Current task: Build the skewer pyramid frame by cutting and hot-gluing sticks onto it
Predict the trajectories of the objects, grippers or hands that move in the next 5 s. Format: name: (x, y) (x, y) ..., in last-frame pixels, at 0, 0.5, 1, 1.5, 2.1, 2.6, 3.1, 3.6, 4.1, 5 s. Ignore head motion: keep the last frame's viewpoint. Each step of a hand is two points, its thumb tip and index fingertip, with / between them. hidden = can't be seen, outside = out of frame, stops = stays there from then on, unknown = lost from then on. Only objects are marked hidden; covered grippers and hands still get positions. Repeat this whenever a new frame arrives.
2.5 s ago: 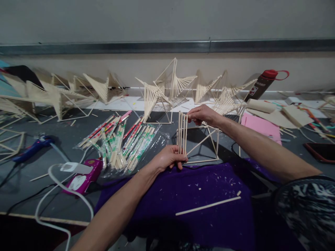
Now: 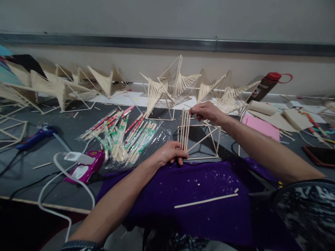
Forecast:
pink hot glue gun: hidden hidden (265, 139) (275, 139) (298, 122) (277, 123) (271, 125) (266, 126) (235, 101) (215, 102)
right hand: (191, 110)/(191, 116) (207, 103)/(205, 107) (296, 141)/(292, 145) (282, 147)/(281, 147) (295, 134)/(282, 130) (280, 150)/(267, 133) (267, 152)/(258, 136) (268, 145)/(258, 136) (240, 108)/(230, 112) (219, 109)/(217, 117)

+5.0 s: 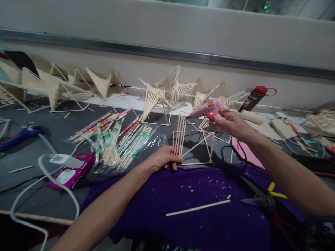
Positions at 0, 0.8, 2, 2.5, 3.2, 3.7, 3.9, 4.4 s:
pink hot glue gun: (209, 110) (207, 112) (271, 136) (259, 150) hidden hidden hidden hidden
right hand: (212, 117)/(211, 124) (210, 121)/(206, 116) (277, 140)/(275, 140) (258, 147)/(266, 151) (190, 120)/(189, 120) (188, 119)/(187, 120) stops

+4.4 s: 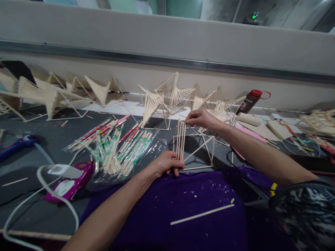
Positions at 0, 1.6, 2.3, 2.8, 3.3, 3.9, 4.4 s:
left hand: (184, 165)/(183, 166) (188, 171)/(183, 172) (186, 165)/(184, 165) stops
right hand: (186, 123)/(187, 124) (186, 127)/(190, 131) (186, 125)/(189, 126) (187, 118)/(184, 119) (185, 123)/(180, 122) (203, 173)/(200, 173) (187, 163)/(187, 157)

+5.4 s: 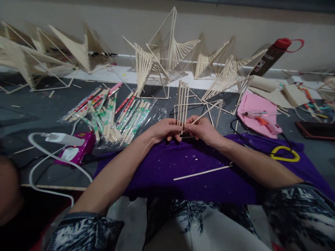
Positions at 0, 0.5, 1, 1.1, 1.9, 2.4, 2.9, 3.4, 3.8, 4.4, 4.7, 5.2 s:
right hand: (185, 127)/(187, 128) (185, 127)/(186, 126) (210, 151)/(207, 149) (218, 154)/(219, 156) (200, 82)/(196, 85) (188, 89)/(185, 91) (185, 89)/(184, 92) (185, 90)/(184, 92) (186, 90)/(184, 92) (186, 87)/(187, 92) (188, 81)/(187, 86) (270, 107)/(266, 112)

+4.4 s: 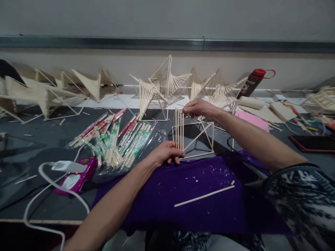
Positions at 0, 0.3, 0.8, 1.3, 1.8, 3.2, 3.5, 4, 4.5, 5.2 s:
pink hot glue gun: (259, 137) (259, 137) (259, 137) (264, 134) (304, 139) (213, 159) (211, 158) stops
left hand: (184, 153)/(182, 154) (185, 153)/(183, 153) (186, 151)/(184, 152) (186, 151)/(185, 151) (185, 152)/(184, 152) (186, 145)/(186, 148) stops
right hand: (183, 112)/(184, 116) (184, 108)/(184, 111) (261, 125)/(258, 129) (264, 139)/(269, 139) (306, 151)/(293, 144) (215, 174)/(211, 169) (214, 173)/(212, 171) stops

